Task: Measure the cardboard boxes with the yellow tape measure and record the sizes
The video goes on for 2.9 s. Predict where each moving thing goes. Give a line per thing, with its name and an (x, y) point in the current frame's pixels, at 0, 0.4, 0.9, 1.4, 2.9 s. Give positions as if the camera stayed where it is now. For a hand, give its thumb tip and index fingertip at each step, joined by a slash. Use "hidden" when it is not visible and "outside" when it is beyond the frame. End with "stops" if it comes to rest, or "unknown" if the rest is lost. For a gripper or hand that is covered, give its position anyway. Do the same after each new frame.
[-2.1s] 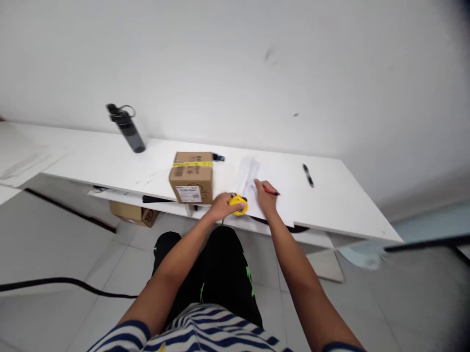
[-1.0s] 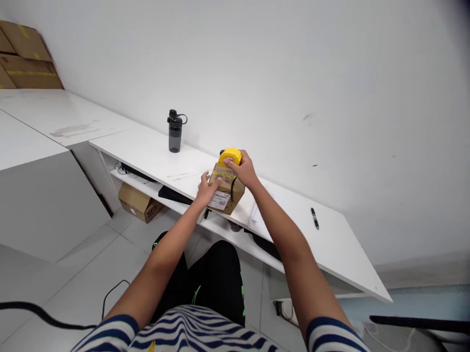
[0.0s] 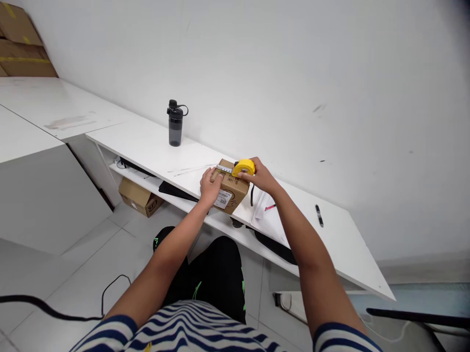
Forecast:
yellow tape measure: (245, 168) (269, 180) (273, 182) (267, 180) (242, 166)
right hand: (238, 175)/(246, 166) (262, 186)/(270, 179) (266, 189)/(274, 182) (259, 184)/(268, 178) (243, 177)/(240, 163)

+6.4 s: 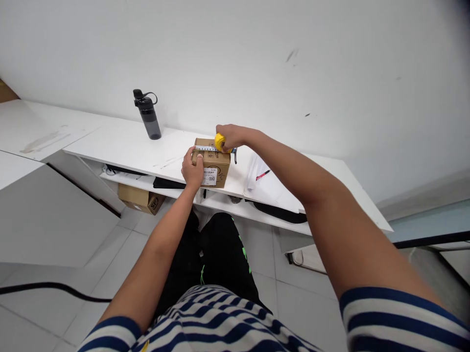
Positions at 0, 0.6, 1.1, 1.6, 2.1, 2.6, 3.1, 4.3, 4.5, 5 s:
yellow tape measure: (220, 142) (237, 140) (240, 142) (235, 135) (199, 144) (240, 152) (235, 149) (238, 166) (235, 163) (239, 165)
right hand: (225, 152)/(217, 138) (234, 149)/(241, 137) (235, 149)/(244, 141) (228, 141)/(238, 134) (194, 148)/(201, 138) (231, 161)/(241, 151) (225, 155)/(235, 147) (236, 163)/(243, 160) (233, 161)/(238, 157) (273, 172)/(264, 166)

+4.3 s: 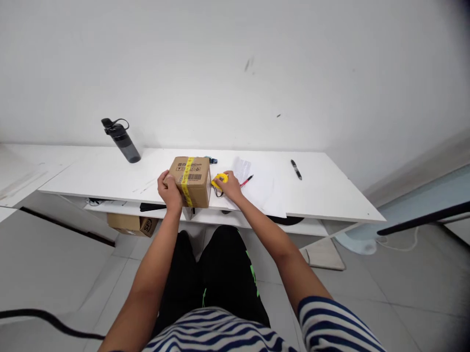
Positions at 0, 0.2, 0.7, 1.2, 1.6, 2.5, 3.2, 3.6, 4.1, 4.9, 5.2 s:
red pen: (246, 181) (246, 181) (248, 182) (251, 172) (258, 180) (252, 179) (253, 178) (253, 178) (252, 176) (243, 182) (233, 185)
left hand: (170, 177)/(168, 172) (168, 173)/(168, 168) (245, 203)/(247, 193) (238, 202)/(239, 193) (238, 202)/(239, 193) (238, 202)/(239, 193) (238, 202)/(238, 193) (238, 202)/(238, 193) (238, 202)/(239, 194) (192, 181)/(182, 169) (177, 187)/(176, 179)
right hand: (217, 178)/(225, 174) (215, 176)/(219, 171) (257, 180)/(248, 175) (249, 173)/(251, 178) (247, 176)/(247, 187) (243, 180)/(244, 189) (244, 180)/(246, 190) (244, 180)/(246, 190) (244, 181)/(246, 190) (255, 183)/(257, 174) (218, 181)/(228, 178)

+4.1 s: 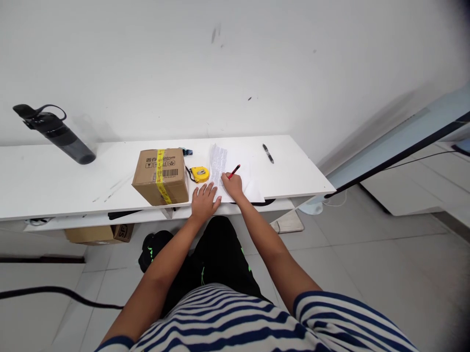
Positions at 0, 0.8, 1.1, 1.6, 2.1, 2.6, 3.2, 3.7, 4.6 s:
yellow tape measure: (200, 174) (200, 174) (199, 175) (190, 165) (143, 165) (146, 166) (148, 169) (203, 169) (151, 169)
small cardboard box with yellow tape: (161, 176) (157, 179) (156, 182) (159, 189) (170, 188) (171, 189) (171, 189) (173, 183) (175, 188)
red pen: (233, 172) (224, 179) (216, 186) stops
left hand: (219, 197)/(218, 188) (168, 185)/(153, 173) (149, 195)/(146, 185) (132, 191)/(119, 183) (140, 182)/(132, 170) (142, 182)/(134, 170) (144, 183)/(138, 174) (141, 183)/(143, 174) (148, 187)/(132, 180)
right hand: (223, 174)/(226, 184) (233, 175)/(233, 165) (195, 178)/(205, 173) (187, 174)/(189, 158) (140, 172)/(126, 158) (142, 173)/(131, 159) (146, 177)/(134, 163) (200, 179)/(190, 163) (149, 176)/(139, 159)

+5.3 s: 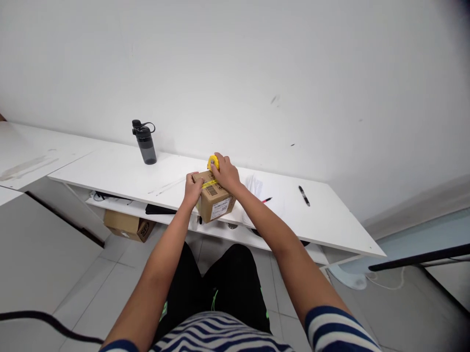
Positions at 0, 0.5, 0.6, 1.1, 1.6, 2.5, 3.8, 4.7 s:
yellow tape measure: (214, 163) (209, 168) (209, 169) (223, 181) (240, 195) (241, 185) (212, 169) (216, 157)
right hand: (213, 165)/(215, 154) (207, 171)/(207, 158) (206, 174)/(207, 158) (220, 186)/(220, 172) (237, 201)/(237, 184) (235, 189)/(239, 177) (208, 174)/(213, 159) (214, 161)/(223, 148)

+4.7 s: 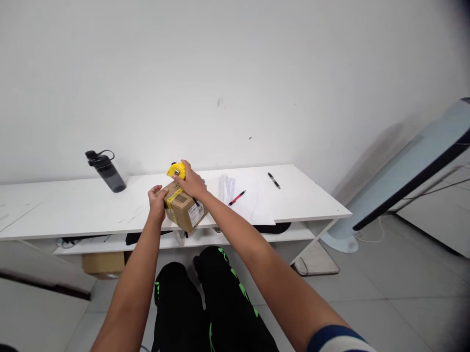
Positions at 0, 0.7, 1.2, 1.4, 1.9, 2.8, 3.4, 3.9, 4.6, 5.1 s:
yellow tape measure: (177, 171) (172, 181) (176, 182) stops
red pen: (236, 198) (236, 198) (236, 198) (238, 198) (249, 199) (246, 198) (246, 199) (246, 199) (247, 200) (237, 199)
left hand: (166, 190)/(158, 187) (164, 185)/(155, 183) (162, 177)/(159, 177) (148, 184)/(151, 186) (236, 227)/(233, 211) (226, 224)/(229, 212) (223, 222)/(229, 212) (224, 222)/(229, 212) (223, 223)/(229, 212) (225, 232)/(226, 217)
right hand: (173, 175)/(181, 161) (168, 176)/(176, 177) (230, 168)/(226, 160) (245, 195)/(242, 190) (239, 193)/(237, 198) (235, 197)/(240, 205) (235, 197)/(241, 205) (235, 197)/(242, 205) (236, 196)/(241, 204) (243, 201)/(241, 192)

